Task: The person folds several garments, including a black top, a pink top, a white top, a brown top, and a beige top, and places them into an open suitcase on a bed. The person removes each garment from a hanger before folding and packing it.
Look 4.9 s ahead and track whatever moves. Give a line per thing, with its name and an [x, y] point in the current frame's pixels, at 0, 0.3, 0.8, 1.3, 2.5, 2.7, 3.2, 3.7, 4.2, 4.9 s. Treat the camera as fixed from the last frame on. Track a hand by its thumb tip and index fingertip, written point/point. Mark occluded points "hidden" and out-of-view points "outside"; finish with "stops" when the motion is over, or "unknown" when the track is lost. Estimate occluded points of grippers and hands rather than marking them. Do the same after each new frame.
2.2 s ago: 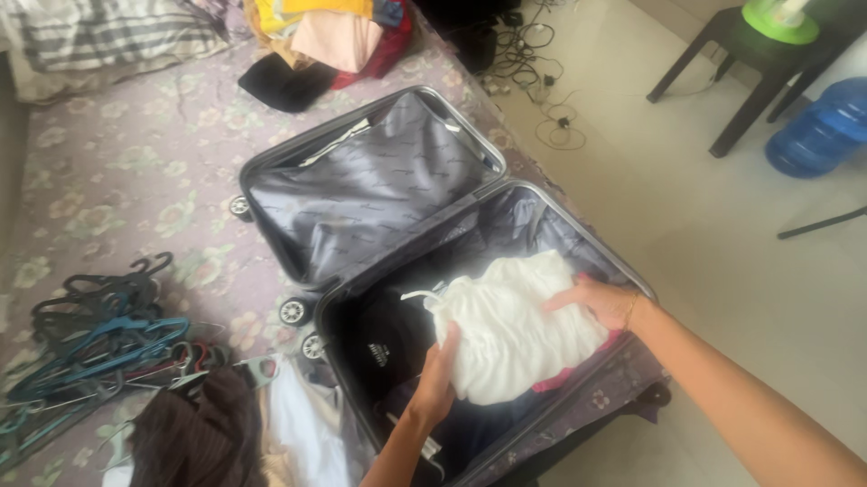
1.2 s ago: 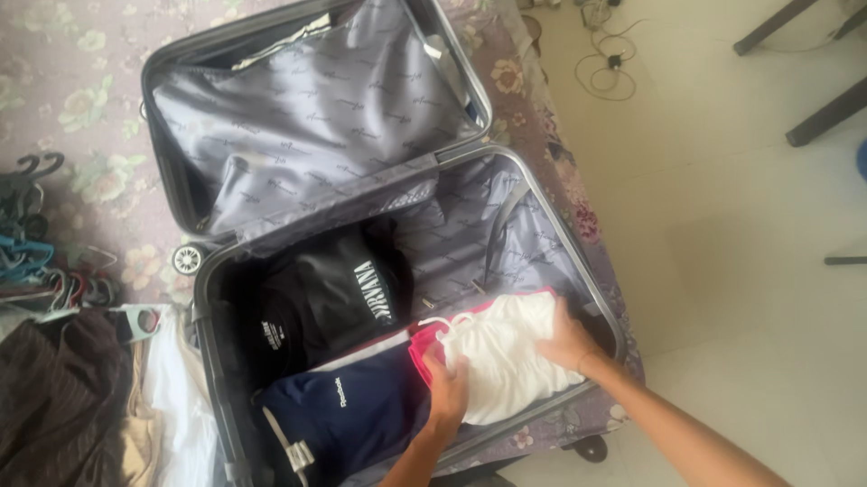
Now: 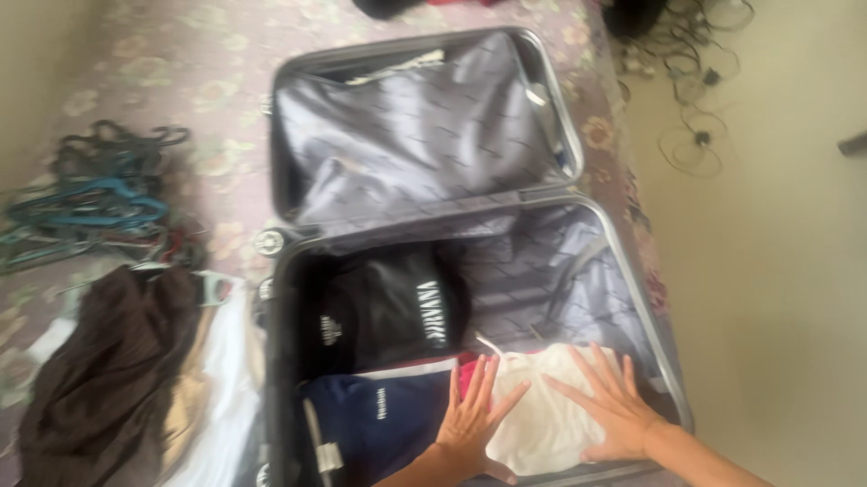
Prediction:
folded white and pink tops: [546, 410] [527, 441] [527, 441] hidden hidden hidden hidden hidden hidden hidden
brown ribbed top: [108, 372] [108, 372] [108, 372] [108, 372] [133, 349] [97, 359] outside outside outside outside
pale green hanger: [169, 275] [169, 275] hidden hidden [196, 279] [169, 277] outside [6, 263] [25, 300] [101, 196]
left hand: [509, 482]/[523, 377] [392, 475]/[386, 365] [62, 408]/outside outside [9, 299]/[23, 286] [40, 303]/[50, 291] outside outside outside outside
right hand: [587, 460]/[548, 376] [476, 444]/[437, 355] [232, 429]/[150, 361] [173, 359]/[91, 298] [226, 290]/[227, 274] [161, 296]/[164, 281] outside outside outside [77, 220]/[98, 225]

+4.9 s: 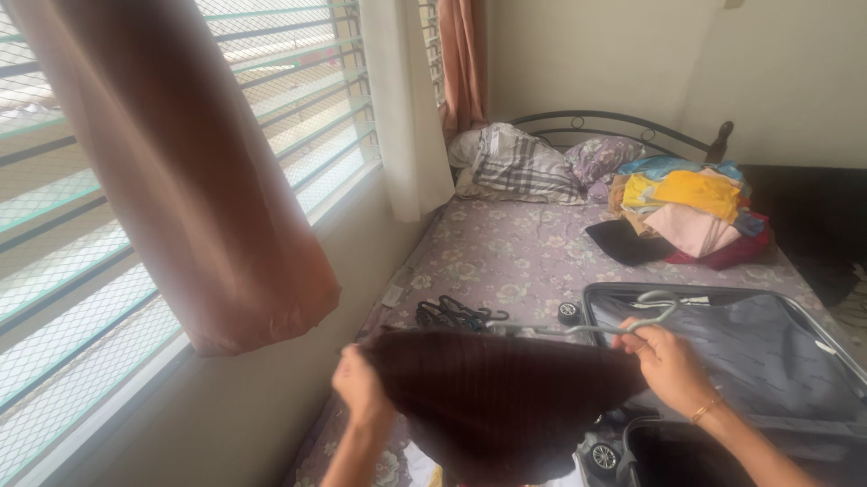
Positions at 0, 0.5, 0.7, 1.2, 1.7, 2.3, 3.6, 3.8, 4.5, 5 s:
brown ribbed top: [499, 399] [510, 400] [528, 403] [532, 400] [499, 375] [475, 430] [470, 408] [477, 403] [497, 337] [522, 362]
pale green hanger: [583, 329] [553, 294] [576, 287] [628, 298] [593, 306] [508, 324] [465, 345] stops
left hand: [355, 345]/[375, 351] [441, 344]/[449, 347] [527, 384]/[487, 342] [525, 370]/[531, 359] [463, 325]/[451, 321] [494, 386]/[478, 388] [466, 358]/[466, 361] [474, 355]/[479, 358] [388, 291]/[398, 298] [398, 291]/[400, 296]
right hand: [627, 338]/[619, 345] [608, 313]/[595, 317] [592, 302]/[587, 302] [587, 301]/[592, 299] [568, 306]/[546, 307] [523, 319]/[511, 317] [492, 395]/[483, 373] [498, 394]/[490, 378] [649, 313]/[643, 295] [667, 308]/[645, 317]

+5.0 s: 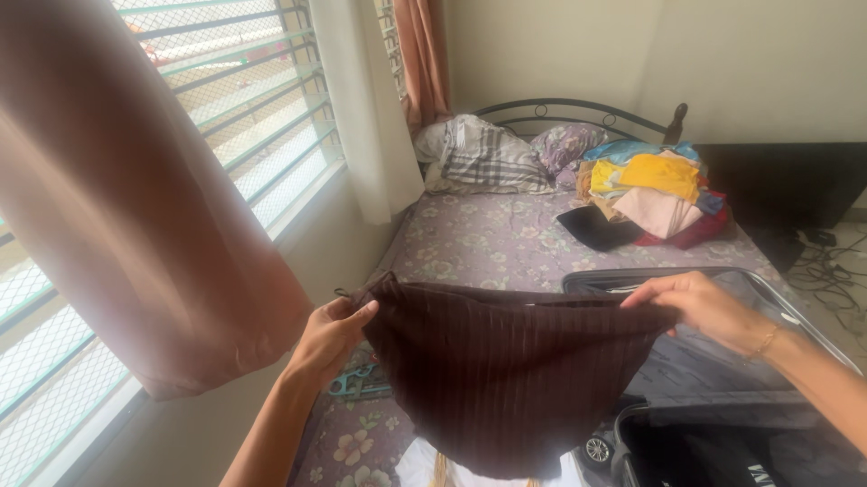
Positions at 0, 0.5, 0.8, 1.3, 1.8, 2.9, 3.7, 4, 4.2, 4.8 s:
brown ribbed top: [507, 372] [498, 346] [504, 326] [568, 327] [630, 320] [521, 350] [546, 373] [527, 401] [513, 402] outside
left hand: [367, 302]/[371, 306] [361, 279]/[365, 291] [371, 267]/[367, 274] [345, 271]/[360, 253] [571, 223]/[584, 211] [494, 241]/[476, 250] [527, 431]/[526, 405] [514, 432]/[507, 421] [505, 423]/[497, 411] outside
right hand: [653, 299]/[631, 310] [635, 288]/[645, 273] [644, 264]/[648, 251] [861, 254]/[808, 235] [604, 210]/[604, 205] [521, 288]/[532, 243] [527, 286]/[511, 269] [529, 334]/[512, 303] [527, 356]/[513, 324] outside

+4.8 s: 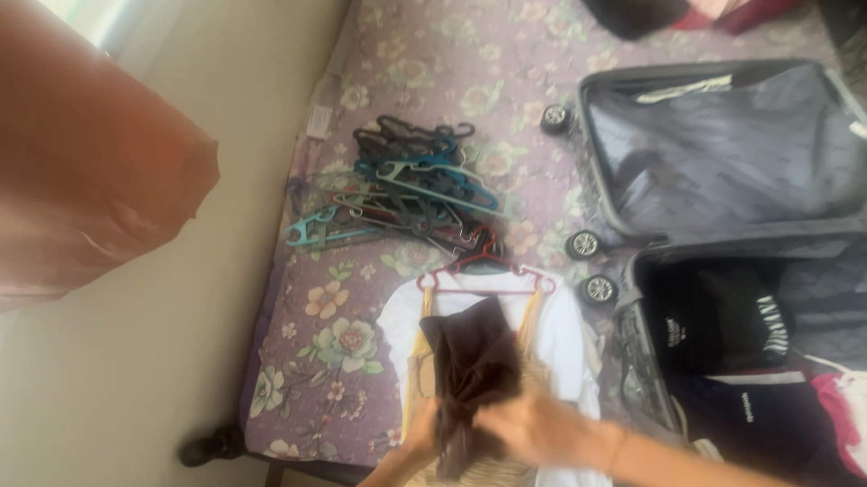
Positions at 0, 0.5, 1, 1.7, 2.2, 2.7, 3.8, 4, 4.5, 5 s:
brown ribbed top: [474, 372] [476, 372] [474, 373] [514, 385] [596, 426] [772, 449] outside outside outside outside
left hand: [458, 410]/[471, 403] [471, 413]/[463, 419] [458, 392]/[458, 403] [506, 404]/[512, 411] [556, 407]/[539, 408] [695, 414]/[677, 388] outside outside outside outside
right hand: [496, 431]/[480, 415] [469, 326]/[466, 296] [510, 403]/[550, 412] [519, 392]/[503, 406] [580, 403]/[558, 406] [797, 457]/[689, 430] outside outside outside outside

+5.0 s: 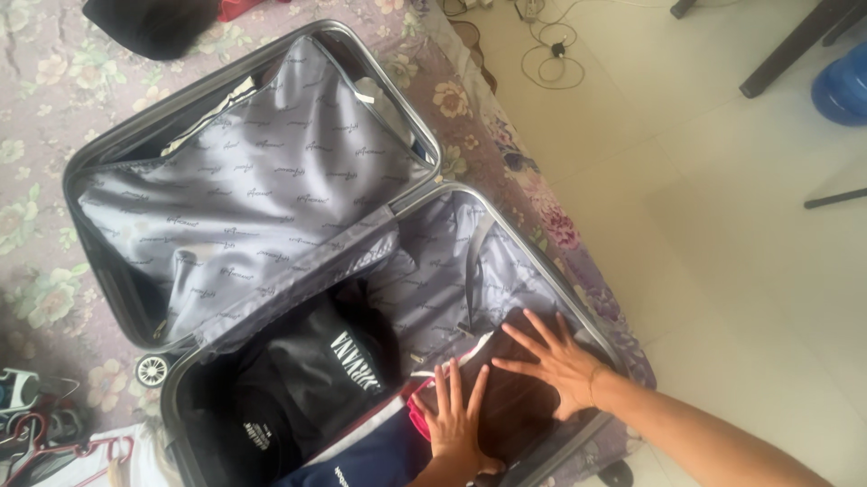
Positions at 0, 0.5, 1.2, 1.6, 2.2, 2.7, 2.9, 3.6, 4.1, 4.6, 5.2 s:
brown ribbed top: [512, 392] [520, 405] [533, 374] stops
red hanger: [61, 453] [61, 453] [61, 453] [61, 453] [61, 453] [74, 471] [122, 440] [150, 460] outside outside outside
left hand: [499, 471]/[480, 367] [479, 425]/[486, 392] outside outside outside outside outside outside outside outside outside
right hand: [564, 421]/[494, 359] [568, 434]/[498, 368] outside outside outside outside/[7, 486] [68, 479]/[76, 435] outside outside outside outside

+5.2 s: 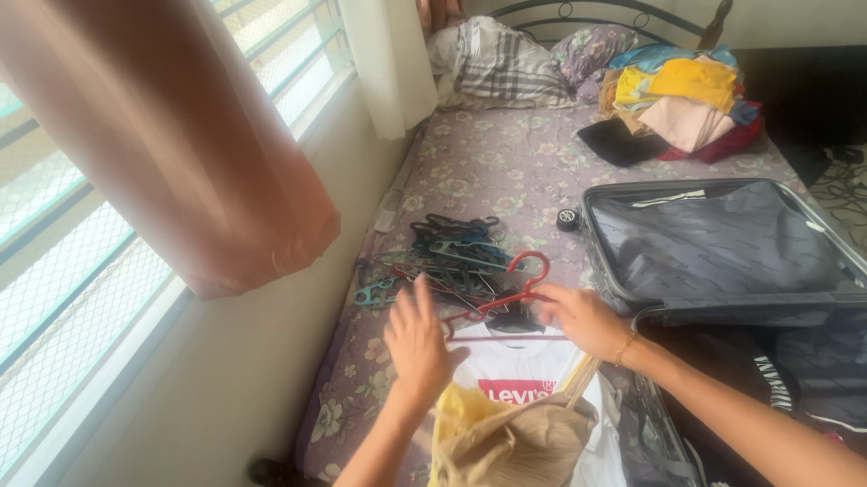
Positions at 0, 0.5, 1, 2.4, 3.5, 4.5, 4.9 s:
beige ribbed top: [522, 446] [544, 423] [533, 418] [536, 314] [518, 267] [573, 289] [583, 309]
red hanger: [508, 314] [487, 308] [459, 303] [469, 276] hidden hidden hidden
yellow tank top: [461, 422] [462, 434] [445, 433] [456, 342] [481, 368] stops
left hand: [462, 352]/[423, 286] [460, 309]/[454, 315] [428, 301]/[430, 301] [467, 280]/[460, 261] [507, 212]/[509, 200] [495, 260]/[500, 243] [499, 271]/[497, 257]
right hand: [547, 307]/[531, 291] [569, 290]/[580, 263] [558, 322]/[557, 318] [578, 247]/[578, 255] [562, 307]/[552, 279] [647, 273]/[623, 245] [650, 267]/[638, 259]

